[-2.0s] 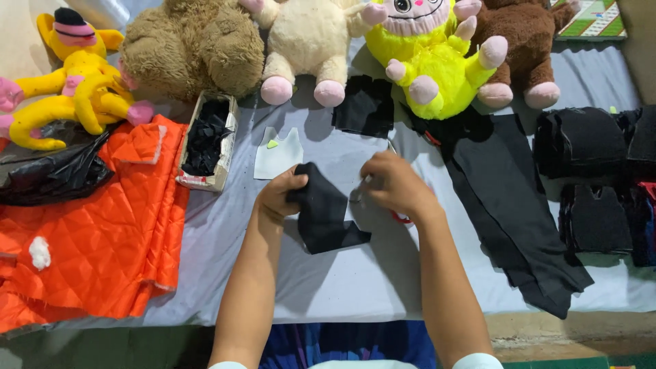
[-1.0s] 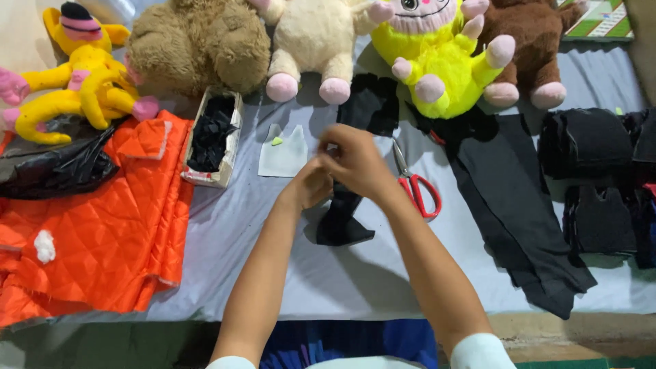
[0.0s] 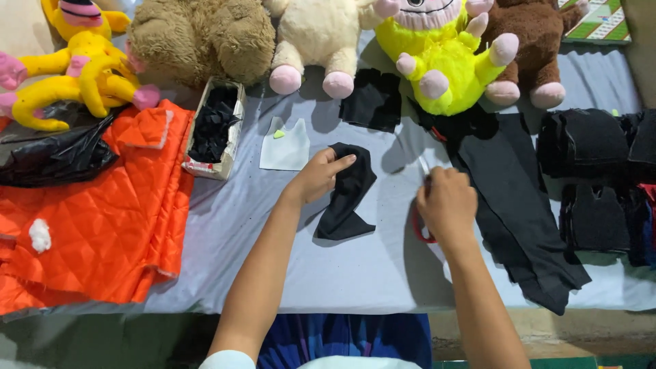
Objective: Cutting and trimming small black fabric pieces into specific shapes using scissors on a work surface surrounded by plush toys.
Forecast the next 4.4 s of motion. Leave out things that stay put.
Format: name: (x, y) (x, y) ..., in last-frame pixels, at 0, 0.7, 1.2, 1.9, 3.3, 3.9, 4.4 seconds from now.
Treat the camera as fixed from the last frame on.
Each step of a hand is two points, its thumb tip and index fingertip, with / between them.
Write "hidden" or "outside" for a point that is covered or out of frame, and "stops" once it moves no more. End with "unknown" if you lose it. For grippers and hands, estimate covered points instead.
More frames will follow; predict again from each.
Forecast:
red-handled scissors: (426, 200) (440, 203) stops
left hand: (355, 161)/(360, 155) (334, 153)/(333, 128) (346, 164)/(344, 152) (341, 152)/(338, 152) (350, 159)/(356, 138) (350, 158)/(357, 139) (337, 151)/(344, 139)
right hand: (423, 191)/(434, 182) (361, 141)/(373, 120) (368, 158)/(372, 146) (372, 151)/(375, 152) (345, 215)/(353, 171) (360, 250)/(345, 241) (387, 251)/(380, 247)

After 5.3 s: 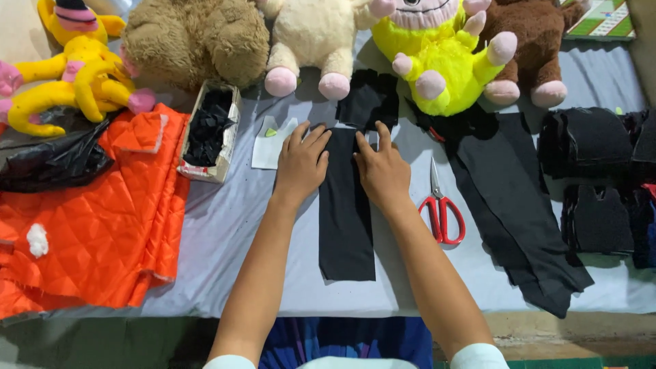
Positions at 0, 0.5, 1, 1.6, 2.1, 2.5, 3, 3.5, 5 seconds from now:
white pattern template: (271, 147) (271, 147) (271, 147) (271, 147) (271, 147) (271, 147) (289, 152) (286, 140) (343, 162)
small yellow-green chalk: (271, 132) (271, 132) (271, 132) hidden hidden hidden (373, 137) (376, 137) hidden
left hand: (326, 151)/(331, 134) (326, 150)/(332, 142) (330, 148)/(328, 134) (278, 138)/(276, 134) (297, 135)/(290, 122) (344, 152)/(334, 140) (302, 151)/(282, 130) (269, 125)/(257, 117) (332, 166)/(327, 142)
right hand: (358, 153)/(359, 135) (356, 153)/(359, 135) (357, 155)/(359, 135) (365, 143)/(370, 136) (362, 145)/(365, 138) (347, 156)/(341, 150) (375, 138)/(373, 132) (377, 138)/(374, 133) (372, 144)/(368, 139)

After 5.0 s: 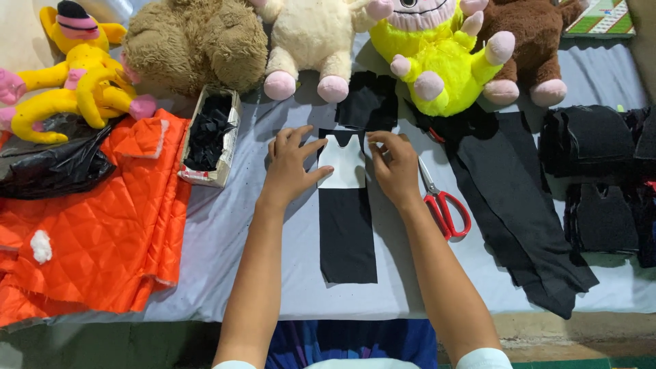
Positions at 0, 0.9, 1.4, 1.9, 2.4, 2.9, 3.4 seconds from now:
left hand: (331, 168)/(326, 144) (335, 177)/(327, 149) (335, 178)/(328, 148) (334, 179)/(328, 148) (334, 176)/(328, 149) (329, 177)/(327, 152) (312, 156)/(321, 147)
right hand: (371, 145)/(366, 141) (377, 146)/(370, 141) (365, 157)/(357, 153) (368, 151)/(362, 146) (364, 159)/(356, 152) stops

